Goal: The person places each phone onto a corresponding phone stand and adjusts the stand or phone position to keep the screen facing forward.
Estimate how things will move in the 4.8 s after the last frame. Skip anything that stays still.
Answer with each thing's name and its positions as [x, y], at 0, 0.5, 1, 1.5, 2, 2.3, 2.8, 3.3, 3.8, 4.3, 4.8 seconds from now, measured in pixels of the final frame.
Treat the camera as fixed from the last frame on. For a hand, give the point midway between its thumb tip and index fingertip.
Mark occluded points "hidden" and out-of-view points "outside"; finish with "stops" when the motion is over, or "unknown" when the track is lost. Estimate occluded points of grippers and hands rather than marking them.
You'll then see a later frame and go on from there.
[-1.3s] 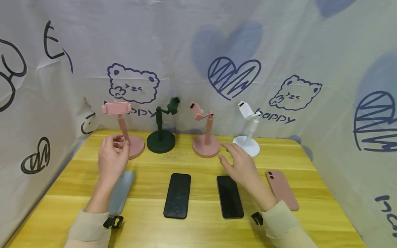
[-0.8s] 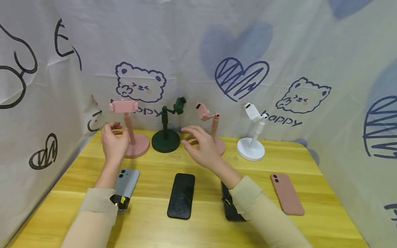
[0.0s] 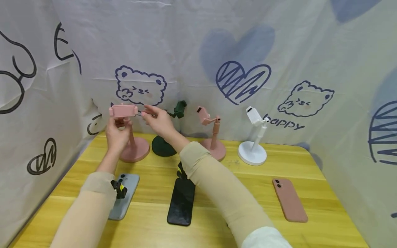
pink phone stand: [131, 134] [132, 134] [134, 137] [134, 137] [135, 137] [135, 137] [135, 137] [135, 136] [138, 137] stops
left hand: [129, 119] [131, 121] [132, 122] [113, 109] [122, 111] [121, 112] [119, 114] [120, 122] [129, 154] [133, 176] [132, 181]

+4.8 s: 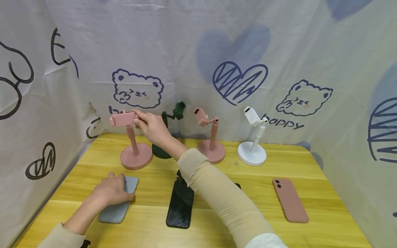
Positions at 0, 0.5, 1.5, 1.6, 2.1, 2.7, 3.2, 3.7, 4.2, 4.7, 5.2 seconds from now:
phone in gray-blue case: [119, 205] [124, 190] [143, 153] [147, 151] [166, 147] [173, 146] [179, 143] [180, 143] [180, 144] [185, 146] [189, 151]
left hand: [130, 183] [130, 175] [146, 145] [150, 144] [168, 143] [173, 143] [167, 145] [170, 149] [171, 150] [179, 152] [182, 156]
right hand: [135, 115] [141, 113] [174, 125] [176, 128] [179, 140] [183, 141] [195, 134] [197, 131] [193, 132] [197, 132] [198, 137]

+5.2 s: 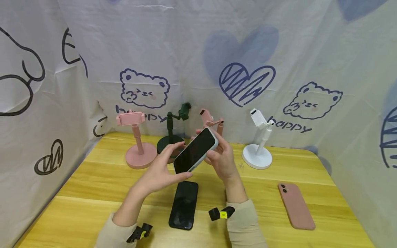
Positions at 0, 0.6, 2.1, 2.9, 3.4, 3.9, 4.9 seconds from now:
phone in gray-blue case: [195, 151] [192, 147] [188, 146] [185, 140] [176, 129] [162, 99] [135, 91]
left hand: [187, 156] [187, 154] [175, 146] [170, 143] [150, 130] [117, 114] [122, 118]
right hand: [203, 137] [205, 138] [197, 142] [191, 140] [184, 129] [171, 101] [145, 93]

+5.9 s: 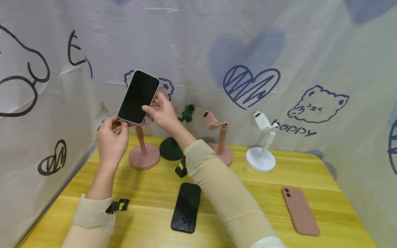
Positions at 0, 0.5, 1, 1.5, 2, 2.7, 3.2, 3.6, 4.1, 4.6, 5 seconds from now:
phone in gray-blue case: [138, 97] [139, 98] [139, 97] [138, 99] [136, 101] [131, 104] [131, 104] [131, 106] [132, 108] [133, 115] [134, 120]
right hand: [147, 103] [147, 104] [148, 104] [147, 104] [145, 106] [144, 95] [144, 94] [142, 97] [143, 99] [143, 106] [144, 113]

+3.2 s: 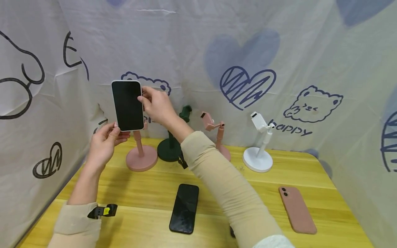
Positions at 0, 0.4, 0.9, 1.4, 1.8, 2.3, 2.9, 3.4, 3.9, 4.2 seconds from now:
phone in gray-blue case: [128, 105] [128, 107] [129, 109] [130, 116] [131, 122] stops
left hand: [124, 125] [123, 125] [123, 125] [122, 125] [122, 126] [122, 124] [121, 125] [121, 126] [118, 124] [114, 121]
right hand: [141, 95] [139, 98] [140, 101] [140, 107] [142, 115] [142, 111] [164, 111] [183, 116] [184, 119] [181, 123]

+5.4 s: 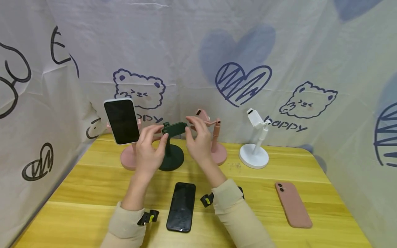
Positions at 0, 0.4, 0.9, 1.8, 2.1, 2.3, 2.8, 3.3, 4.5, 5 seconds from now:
black phone: [181, 207] [181, 207] [181, 207] [181, 207] [181, 207] [181, 207] [181, 207] [181, 207] [182, 207] [188, 198]
right hand: [185, 123] [183, 126] [180, 130] [184, 146] [185, 161] [183, 171] [183, 192] [182, 193] [183, 184] [187, 175]

